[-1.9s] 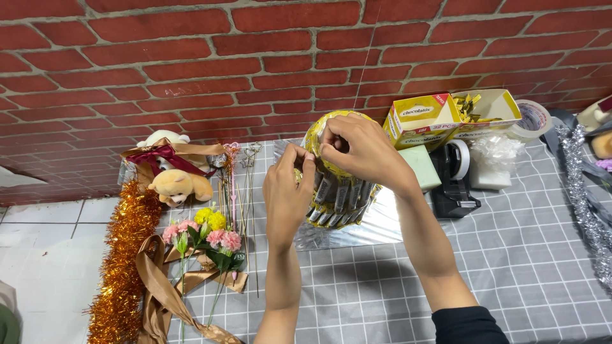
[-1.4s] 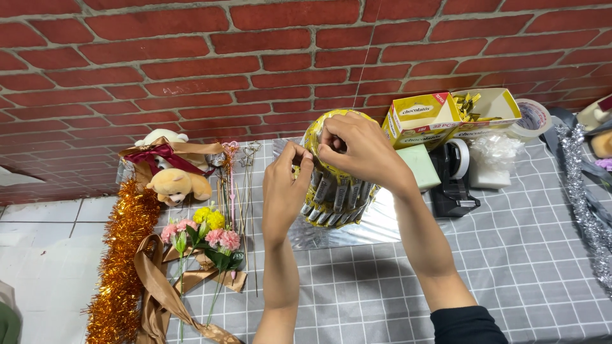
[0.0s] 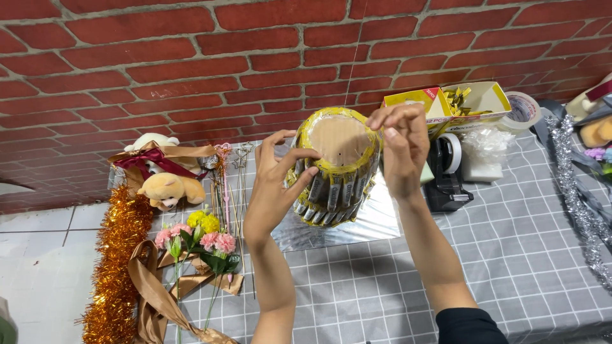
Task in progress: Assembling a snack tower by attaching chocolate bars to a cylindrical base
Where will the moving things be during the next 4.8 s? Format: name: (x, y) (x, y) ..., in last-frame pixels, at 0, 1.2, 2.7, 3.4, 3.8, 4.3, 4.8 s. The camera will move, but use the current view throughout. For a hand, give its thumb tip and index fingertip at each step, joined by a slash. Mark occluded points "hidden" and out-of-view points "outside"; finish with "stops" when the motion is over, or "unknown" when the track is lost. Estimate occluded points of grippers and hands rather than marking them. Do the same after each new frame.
left hand: (316, 169)/(318, 155) (320, 180)/(312, 150) (339, 176)/(336, 173) (332, 160)/(308, 126) (318, 155)/(300, 124) (315, 147)/(306, 113) (315, 145)/(311, 110)
right hand: (391, 129)/(389, 125) (464, 187)/(458, 192) (466, 192)/(466, 186) (376, 162)/(394, 117) (381, 144)/(400, 101) (384, 125)/(400, 90) (386, 124)/(385, 90)

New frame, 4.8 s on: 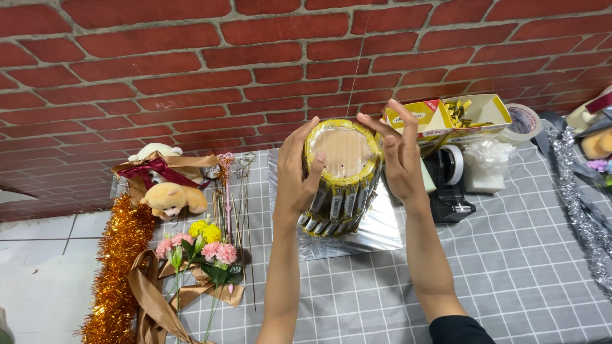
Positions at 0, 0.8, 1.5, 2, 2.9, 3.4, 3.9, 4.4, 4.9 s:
pale green foam block: (427, 178) (427, 178) (427, 178) (427, 178) (427, 178) (427, 178) (427, 178) (427, 178) (408, 179)
left hand: (320, 155)/(317, 121) (323, 160)/(321, 120) (340, 183)/(325, 133) (330, 181)/(329, 139) (326, 188)/(307, 139) (329, 187)/(305, 136) (330, 185)/(306, 134) (327, 189)/(320, 146) (322, 186)/(336, 170)
right hand: (391, 135)/(389, 103) (386, 143)/(368, 103) (370, 153)/(377, 105) (359, 175)/(343, 175) (337, 184)/(320, 177) (346, 184)/(330, 160) (341, 175)/(322, 159) (373, 169)/(353, 139) (392, 165)/(389, 166)

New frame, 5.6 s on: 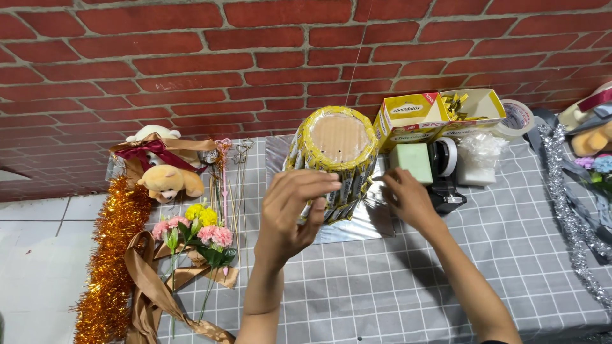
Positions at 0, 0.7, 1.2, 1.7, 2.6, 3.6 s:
chocolate bar tower on silver board: (331, 168) (321, 171) (319, 167) (322, 169) (321, 162) (303, 184)
left hand: (327, 202)/(340, 189) (331, 250)/(334, 246) (338, 246)/(345, 234) (339, 241)/(343, 234) (343, 238)/(346, 230) (299, 267)/(314, 264)
right hand: (385, 194)/(382, 185) (372, 239)/(370, 217) (381, 230)/(377, 228) (362, 230)/(363, 221) (363, 236)/(361, 232) (370, 199)/(363, 184)

